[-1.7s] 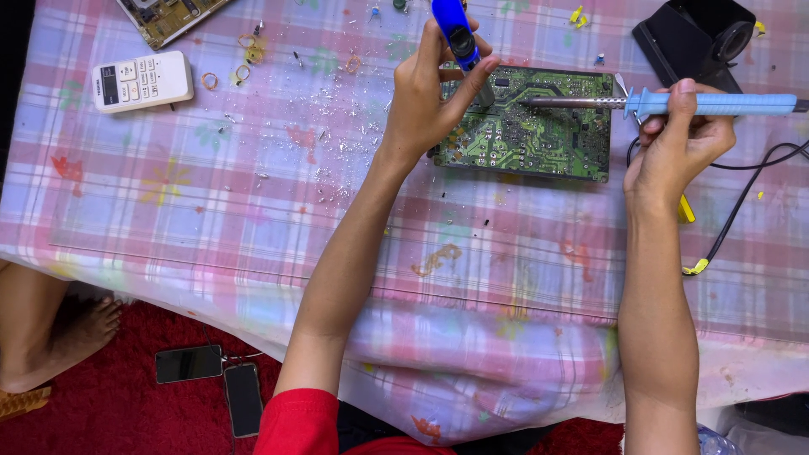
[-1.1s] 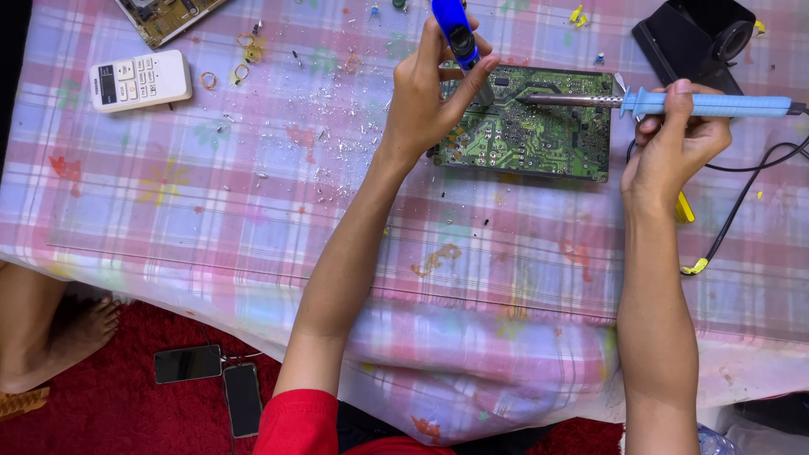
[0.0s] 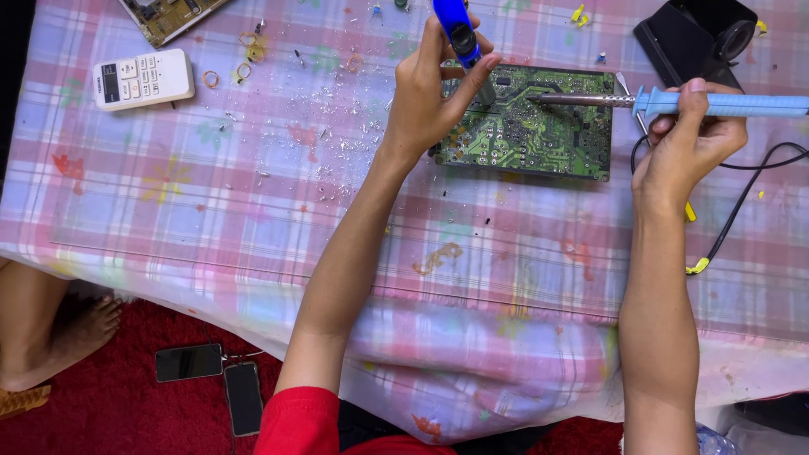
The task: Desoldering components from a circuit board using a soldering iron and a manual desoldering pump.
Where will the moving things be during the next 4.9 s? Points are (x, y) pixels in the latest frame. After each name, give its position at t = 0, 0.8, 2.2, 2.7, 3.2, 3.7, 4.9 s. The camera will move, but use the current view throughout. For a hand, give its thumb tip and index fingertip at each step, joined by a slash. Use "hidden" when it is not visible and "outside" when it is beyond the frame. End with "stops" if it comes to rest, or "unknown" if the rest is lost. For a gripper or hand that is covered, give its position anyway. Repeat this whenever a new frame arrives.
light blue soldering iron: (670, 102) (600, 149) (666, 106) stops
right hand: (696, 80)/(688, 97) (595, 140)/(608, 149) (697, 82)/(687, 101) stops

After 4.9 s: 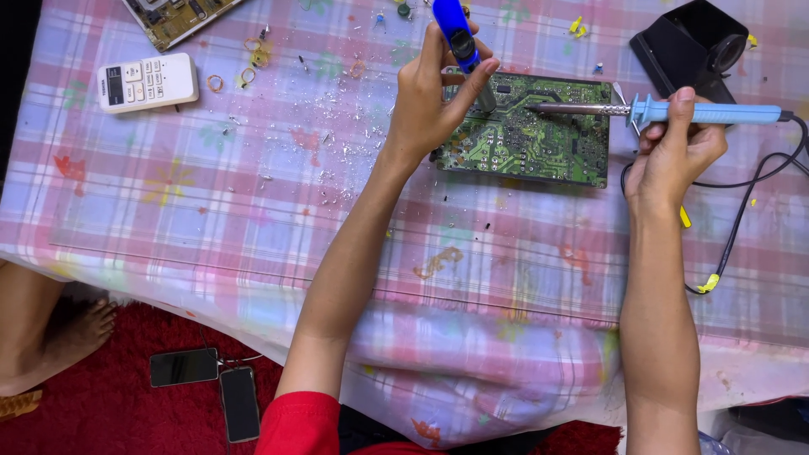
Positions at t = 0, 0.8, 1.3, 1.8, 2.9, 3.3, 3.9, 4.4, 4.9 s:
light blue soldering iron: (661, 111) (667, 113) (669, 108) (655, 106) (598, 114) (611, 110) (655, 104) (687, 109) (692, 107)
blue and silver desoldering pump: (465, 53) (464, 52) (468, 53) (408, 31) (425, 41) stops
left hand: (494, 65)/(473, 33) (495, 65)/(471, 32) (496, 66)/(475, 35) (440, 30)/(412, 18) (456, 38)/(430, 24) stops
right hand: (688, 89)/(679, 110) (694, 91)/(683, 109) (695, 91)/(686, 103) (680, 95)/(673, 102) (601, 114)/(604, 107) (621, 109)/(623, 103) (676, 92)/(671, 97) (715, 95)/(706, 106) (720, 91)/(708, 105)

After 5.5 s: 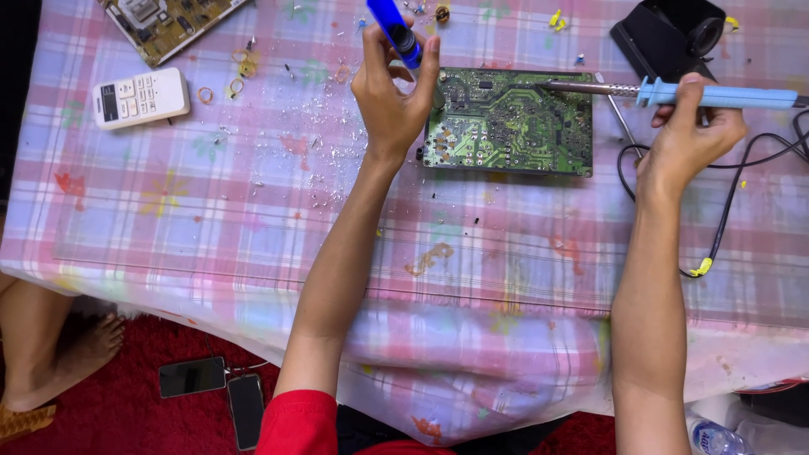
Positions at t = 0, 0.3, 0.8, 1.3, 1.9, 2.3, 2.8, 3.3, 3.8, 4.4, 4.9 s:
light blue soldering iron: (673, 94) (669, 93) (667, 93) (671, 95) (673, 95) (667, 94) (661, 104) stops
blue and silver desoldering pump: (407, 48) (408, 47) (405, 45) (405, 44) (405, 46) (406, 46) (404, 44) (481, 89) (440, 67) (435, 60) (445, 65)
left hand: (436, 41)/(410, 27) (437, 43)/(411, 29) (434, 40)/(410, 28) (434, 40)/(408, 28) (434, 41)/(410, 27) (435, 42)/(411, 28) (434, 42)/(410, 27) (507, 100)/(487, 61) (470, 65)/(445, 43) (461, 56)/(435, 33) (473, 64)/(449, 39)
right hand: (691, 79)/(679, 83) (696, 73)/(683, 88) (699, 75)/(688, 86) (696, 77)/(684, 91) (705, 80)/(691, 88) (699, 77)/(687, 94) (685, 92)/(677, 94) (693, 90)/(683, 97) (694, 81)/(677, 97) (693, 81)/(674, 98) (691, 82)/(669, 98)

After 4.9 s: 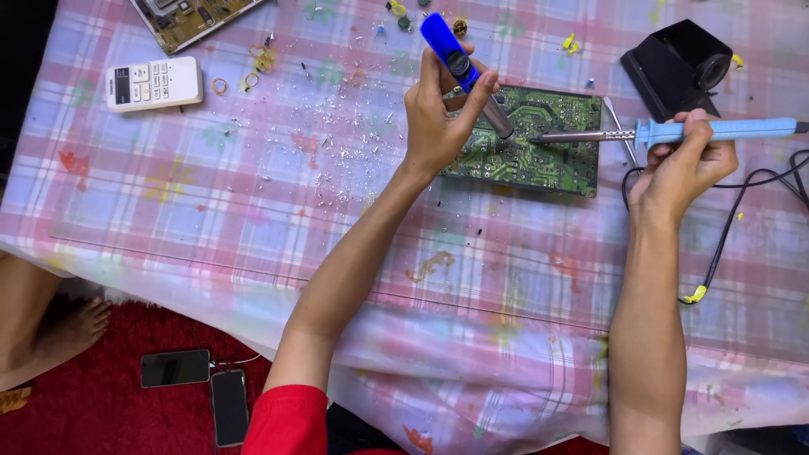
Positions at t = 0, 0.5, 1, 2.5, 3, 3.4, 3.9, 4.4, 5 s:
light blue soldering iron: (667, 133) (667, 132) (668, 131) (663, 129) (665, 127) (664, 127) (664, 127) (696, 130) (689, 127)
blue and silver desoldering pump: (466, 76) (470, 77) (467, 72) (477, 76) (481, 79) (487, 84) (492, 87) (525, 108) (449, 65)
left hand: (494, 77)/(472, 51) (498, 79)/(475, 53) (491, 75)/(470, 49) (505, 84)/(482, 57) (507, 88)/(487, 61) (513, 96)/(494, 66) (518, 101)/(499, 71) (548, 134)/(533, 100) (478, 72)/(465, 50)
right hand: (700, 112)/(678, 126) (698, 110)/(677, 125) (697, 113)/(677, 128) (682, 109)/(684, 116) (686, 107)/(685, 119) (683, 111)/(675, 119) (683, 111)/(675, 120) (726, 118)/(713, 123) (718, 115)/(705, 118)

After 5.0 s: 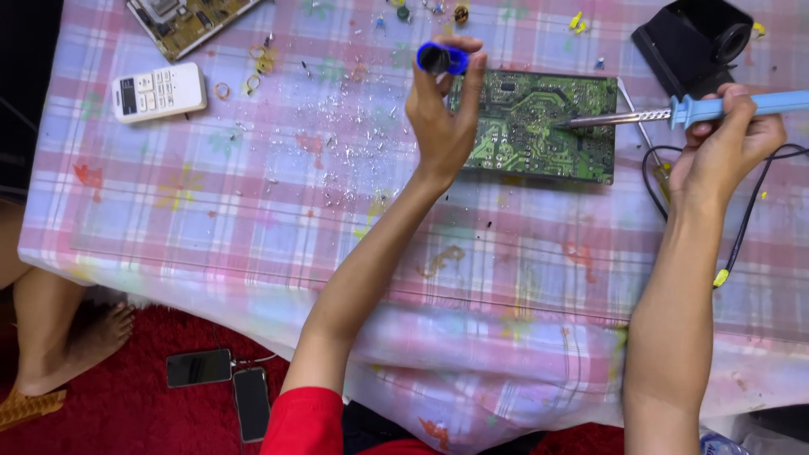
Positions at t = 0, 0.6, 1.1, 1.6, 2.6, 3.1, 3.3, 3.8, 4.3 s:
light blue soldering iron: (704, 110) (686, 111) stops
blue and silver desoldering pump: (450, 61) (458, 64) (454, 63) (416, 48) (463, 76) (496, 67) (509, 79) (508, 79) (523, 88)
left hand: (480, 66)/(465, 44) (488, 67)/(471, 52) (482, 62)/(467, 44) (444, 52)/(432, 40) (475, 78)/(452, 69) (517, 88)/(495, 44) (528, 102)/(507, 60) (527, 100)/(505, 63) (540, 108)/(528, 69)
right hand: (735, 95)/(721, 99) (716, 89)/(702, 104) (714, 88)/(707, 104) (707, 89)/(705, 98) (704, 94)/(700, 98) (701, 94)/(697, 101) (703, 95)/(698, 102) (705, 96)/(700, 104) (711, 95)/(706, 106)

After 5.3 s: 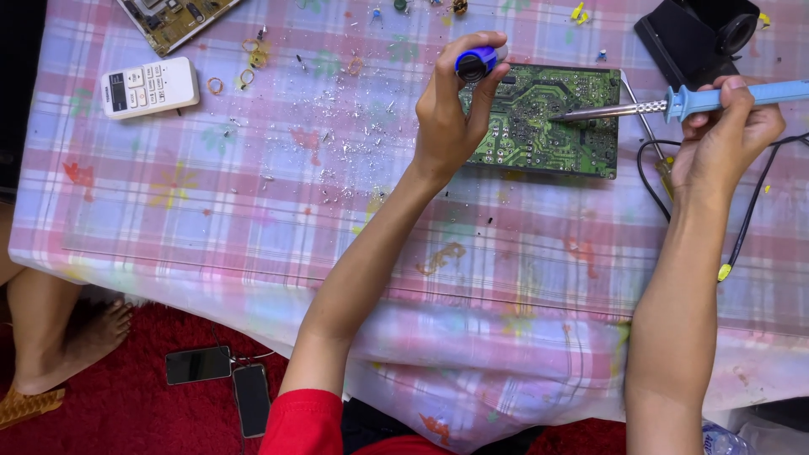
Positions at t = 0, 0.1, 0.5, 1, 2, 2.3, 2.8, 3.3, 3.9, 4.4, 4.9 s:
light blue soldering iron: (700, 101) (699, 102) (686, 101) (686, 101) (649, 65) (641, 56) (622, 36) (620, 31) (631, 49) (682, 68) (686, 100)
blue and silver desoldering pump: (482, 61) (481, 61) (481, 61) (482, 62) (402, 42) (417, 57) (433, 82) (427, 86) (426, 52) (499, 75) (500, 76)
left hand: (504, 70)/(486, 42) (503, 71)/(485, 43) (506, 72)/(485, 43) (506, 73)/(487, 46) (433, 46)/(404, 20) (456, 62)/(433, 59) (465, 69)/(445, 70) (444, 71)/(417, 76) (462, 53)/(434, 24) (525, 99)/(506, 58) (525, 99)/(505, 60)
right hand: (727, 88)/(716, 95) (725, 89)/(716, 95) (713, 82)/(703, 92) (715, 82)/(700, 92) (617, 58)/(635, 56) (604, 67)/(627, 53) (596, 45)/(618, 41) (591, 35)/(638, 27) (603, 53)/(624, 42) (685, 46)/(690, 55) (698, 82)/(707, 93)

